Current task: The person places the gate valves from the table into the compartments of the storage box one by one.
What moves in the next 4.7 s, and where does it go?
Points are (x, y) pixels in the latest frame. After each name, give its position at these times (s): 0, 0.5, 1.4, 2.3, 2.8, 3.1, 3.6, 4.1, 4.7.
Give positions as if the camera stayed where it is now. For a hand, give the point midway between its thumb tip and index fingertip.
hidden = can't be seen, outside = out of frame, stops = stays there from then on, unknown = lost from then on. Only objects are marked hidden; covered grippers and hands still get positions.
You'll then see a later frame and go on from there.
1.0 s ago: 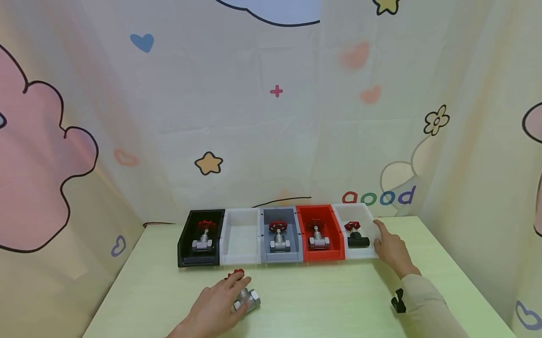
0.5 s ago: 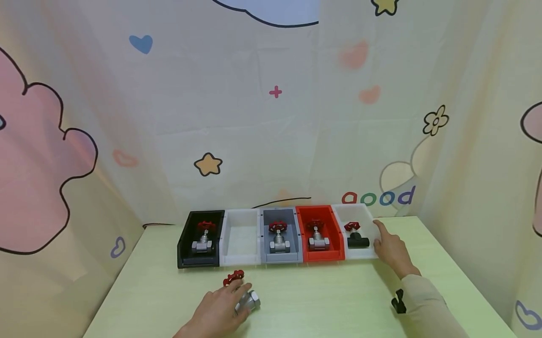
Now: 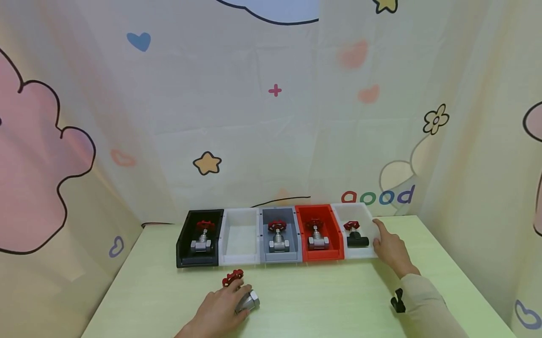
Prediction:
silver gate valve with red handwheel: (240, 292) (240, 291) (239, 291) (235, 285) (237, 276) (235, 266) (233, 253) (233, 242) (232, 232)
left hand: (255, 292) (256, 292) (254, 294) (245, 288) (244, 280) (244, 270) (241, 258) (240, 247) (241, 238)

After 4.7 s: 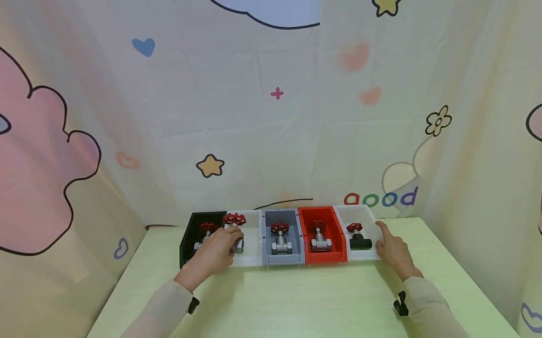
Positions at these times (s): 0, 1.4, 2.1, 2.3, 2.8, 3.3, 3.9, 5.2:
silver gate valve with red handwheel: (235, 234) (242, 227) (242, 230) (242, 232) (243, 235) (243, 235) stops
left hand: (244, 240) (252, 231) (251, 234) (251, 235) stops

